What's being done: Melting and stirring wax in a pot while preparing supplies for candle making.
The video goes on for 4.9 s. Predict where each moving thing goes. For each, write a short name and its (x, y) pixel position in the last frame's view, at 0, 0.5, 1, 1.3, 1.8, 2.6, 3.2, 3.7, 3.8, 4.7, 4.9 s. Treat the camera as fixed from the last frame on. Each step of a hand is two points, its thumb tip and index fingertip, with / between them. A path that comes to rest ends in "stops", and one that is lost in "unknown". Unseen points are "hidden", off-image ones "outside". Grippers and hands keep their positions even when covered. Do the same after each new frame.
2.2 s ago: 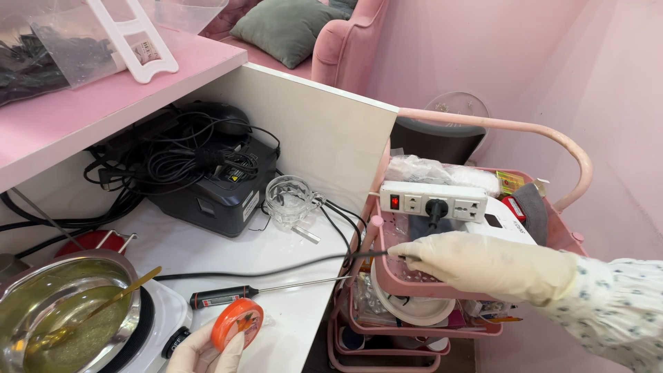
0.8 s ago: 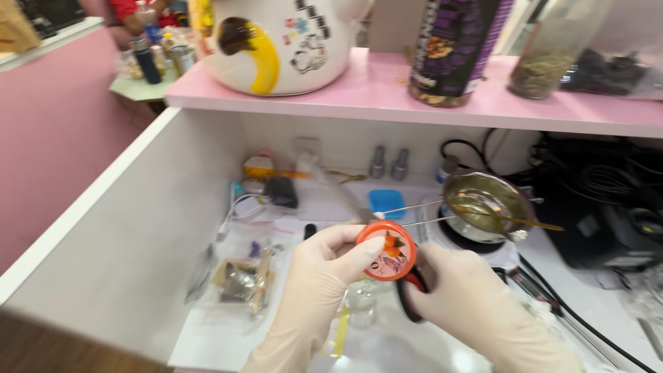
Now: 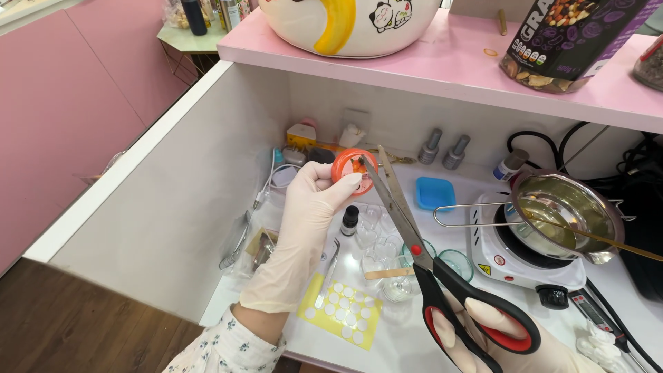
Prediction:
small orange jar: (352, 172) (332, 166) (331, 167) (326, 171) (355, 180) (352, 181) (340, 189) (292, 136) (288, 125) (329, 200) (364, 228)
orange jar lid with label: (355, 173) (335, 171) (333, 173) (328, 176) (358, 184) (353, 186) (341, 194) (294, 141) (290, 130) (330, 199) (366, 228)
black and red scissors: (416, 251) (407, 257) (410, 268) (434, 260) (416, 286) (430, 290) (424, 295) (402, 261) (372, 256) (297, 214) (297, 214)
left hand: (354, 181)/(344, 171) (338, 190)/(322, 177) (330, 193)/(308, 178) (326, 194)/(317, 174) (351, 202)/(333, 182) (350, 206)/(335, 184) (333, 204)/(328, 190) (289, 151)/(288, 122) (286, 145)/(283, 110) (325, 196)/(328, 175) (359, 223)/(363, 201)
right hand: (485, 314)/(448, 304) (457, 319)/(441, 308) (463, 326)/(458, 343) (477, 336)/(467, 336) (472, 350)/(438, 344) (498, 352)/(473, 350) (475, 361)/outside (443, 323)/(409, 331) (396, 310)/(373, 316) (347, 234)/(368, 238) (390, 223)/(409, 221)

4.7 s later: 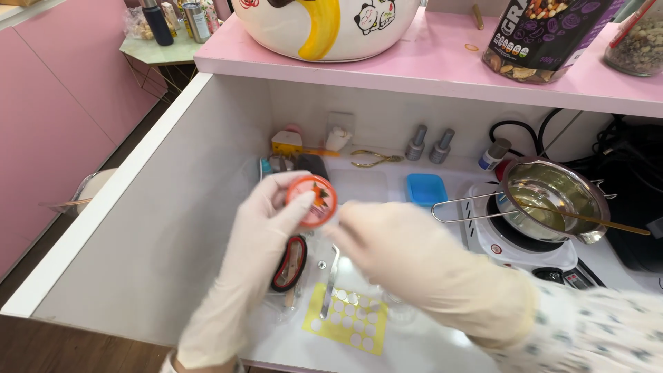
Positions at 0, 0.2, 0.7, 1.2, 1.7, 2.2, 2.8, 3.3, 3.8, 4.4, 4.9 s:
small orange jar: (311, 202) (348, 227) (373, 262) (367, 277) (337, 290) (329, 303) (321, 277) (290, 257) (328, 280) (364, 252) (369, 230)
orange jar lid with label: (312, 201) (350, 227) (376, 262) (369, 277) (331, 290) (322, 303) (313, 278) (286, 255) (331, 275) (367, 248) (374, 225)
clear plastic seal wrap: hidden hidden hidden hidden (350, 266) (343, 278) (337, 221) (303, 148) hidden hidden hidden
left hand: (306, 198)/(308, 177) (342, 223)/(345, 200) (369, 233)/(383, 234) (358, 247)/(378, 245) (321, 228)/(357, 239) (325, 248)/(350, 217) (324, 282)/(324, 237) (272, 247)/(299, 227) (291, 266)/(334, 256) (327, 231)/(366, 232) (333, 212)/(371, 214)
right hand: (331, 235)/(352, 237) (373, 220)/(391, 217) (406, 262)/(419, 272) (384, 284)/(407, 287) (355, 282)/(382, 307) (338, 324)/(352, 279) (343, 205)/(341, 220) (306, 168)/(305, 130) (324, 331)/(294, 225) (369, 296)/(342, 191) (372, 257)/(353, 169)

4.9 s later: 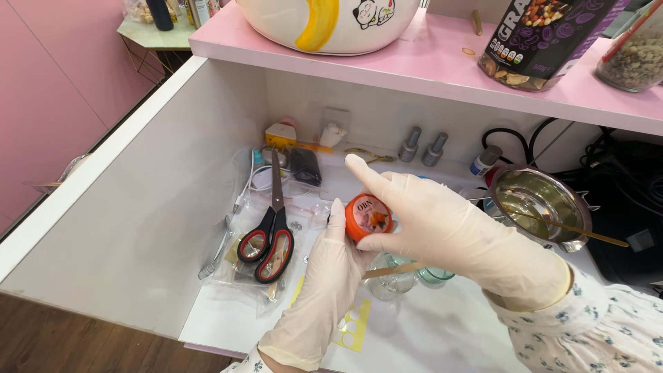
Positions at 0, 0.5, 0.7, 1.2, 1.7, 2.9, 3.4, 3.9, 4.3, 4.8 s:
small orange jar: (366, 222) (361, 231) (368, 244) (387, 275) (413, 298) hidden (452, 304) (420, 300) (421, 303) (426, 313)
orange jar lid with label: (371, 217) (401, 214) (417, 227) (463, 333) (452, 336) (476, 336) stops
thin translucent round pad: hidden (360, 229) (367, 243) (388, 276) (414, 300) hidden (459, 306) (423, 305) (425, 307) (429, 316)
left hand: (332, 202)/(368, 207) (328, 211)/(361, 213) (331, 219)/(373, 222) (356, 243)/(403, 235) (379, 255)/(432, 253) unknown
right hand: (367, 248)/(354, 161) (418, 251)/(384, 178) (433, 263)/(403, 197) (478, 366)/(467, 321) (461, 363)/(470, 348) (494, 282)/(458, 261) (509, 312)/(505, 285) (439, 321)/(423, 292) (436, 334)/(420, 296) (438, 331)/(440, 309)

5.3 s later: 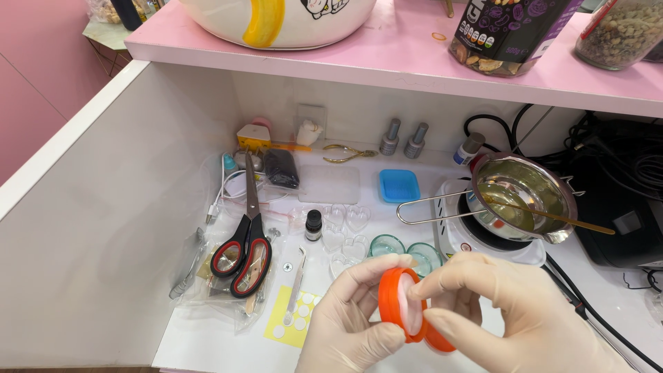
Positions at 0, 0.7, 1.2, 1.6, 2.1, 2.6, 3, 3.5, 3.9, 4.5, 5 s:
thin translucent round pad: (410, 306) (412, 305) (412, 308) (418, 312) hidden hidden hidden (409, 308) (402, 306) (430, 305) (457, 301)
left hand: (404, 338)/(395, 264) (415, 346)/(392, 266) (412, 348)/(393, 267) (418, 348)/(399, 268) (426, 349)/(403, 271) (426, 347)/(401, 270) (424, 344)/(402, 269) (401, 318)/(407, 271) (385, 307)/(393, 270) (370, 294)/(388, 263) (384, 300)/(402, 271)
right hand: (436, 322)/(421, 308) (426, 316)/(422, 319) (425, 307)/(422, 313) (425, 317)/(423, 319) (430, 316)/(430, 320) (431, 314)/(426, 317) (429, 314)/(425, 318) (427, 313)/(422, 320) (434, 318)/(425, 321) (460, 307)/(452, 309) (492, 298)/(476, 296)

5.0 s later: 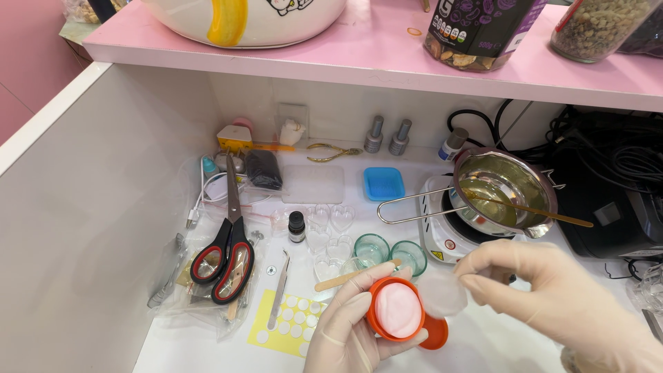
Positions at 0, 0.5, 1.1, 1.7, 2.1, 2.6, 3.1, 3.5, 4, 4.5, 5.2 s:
small orange jar: (396, 309) (369, 294) (356, 290) (355, 292) (356, 291) (347, 291) (359, 273) (360, 275) (351, 271) (354, 273) (343, 269)
orange jar lid with label: (433, 332) (433, 332) (433, 332) (433, 332) (433, 332) (433, 332) (423, 329) (434, 248) (376, 263) (366, 270) (353, 263)
thin translucent round pad: (444, 293) (556, 175) (518, 186) (510, 183) (506, 183) (504, 190) (504, 190) hidden hidden hidden hidden
left hand: (372, 296)/(390, 266) (337, 282)/(360, 253) (347, 266)/(347, 247) (347, 260)/(357, 250) (344, 273)/(345, 249) (337, 262)/(345, 250) (329, 268)/(355, 236) (334, 274)/(361, 243) (330, 271)/(347, 241) (333, 273)/(349, 246) (333, 272)/(338, 234)
right hand: (478, 290)/(463, 288) (584, 171)/(571, 169) (530, 182)/(521, 181) (527, 179)/(521, 182) (521, 180)/(522, 186) (550, 180)/(542, 176) (439, 359)/(407, 314) (438, 281)/(406, 222) (391, 286)/(344, 238) (376, 301)/(328, 265) (360, 314)/(326, 239)

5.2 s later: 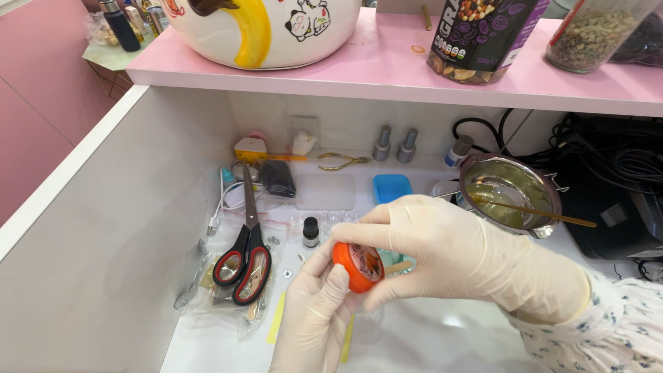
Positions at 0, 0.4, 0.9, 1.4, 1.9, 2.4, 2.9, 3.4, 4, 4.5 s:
small orange jar: (354, 267) (303, 202) (298, 177) (315, 190) (313, 185) stops
orange jar lid with label: (364, 262) (312, 199) (302, 175) (316, 188) (314, 183) stops
long gold stirring spoon: (534, 211) (534, 211) (534, 211) (534, 211) (534, 211) (534, 211) (525, 199) (553, 168) (554, 189) (551, 193)
steel melting pot with wire handle: (508, 194) (508, 194) (508, 194) (508, 194) (508, 194) (508, 194) (499, 194) (500, 197) (488, 198) (490, 198)
left hand: (345, 270)/(349, 236) (288, 203)/(300, 172) (236, 191)/(255, 178) (213, 213)/(236, 197) (251, 226)/(290, 209) (437, 228)/(429, 166) (421, 229)/(407, 210) (418, 232)/(417, 214) (409, 237)/(406, 213) (411, 237)/(409, 213)
right hand: (372, 308)/(340, 239) (311, 233)/(305, 180) (311, 190)/(309, 157) (331, 193)/(322, 179) (469, 240)/(416, 196) (586, 253)/(582, 192) (562, 222)/(562, 216) (571, 185)/(556, 176) (590, 201)/(575, 194) (604, 200)/(582, 196)

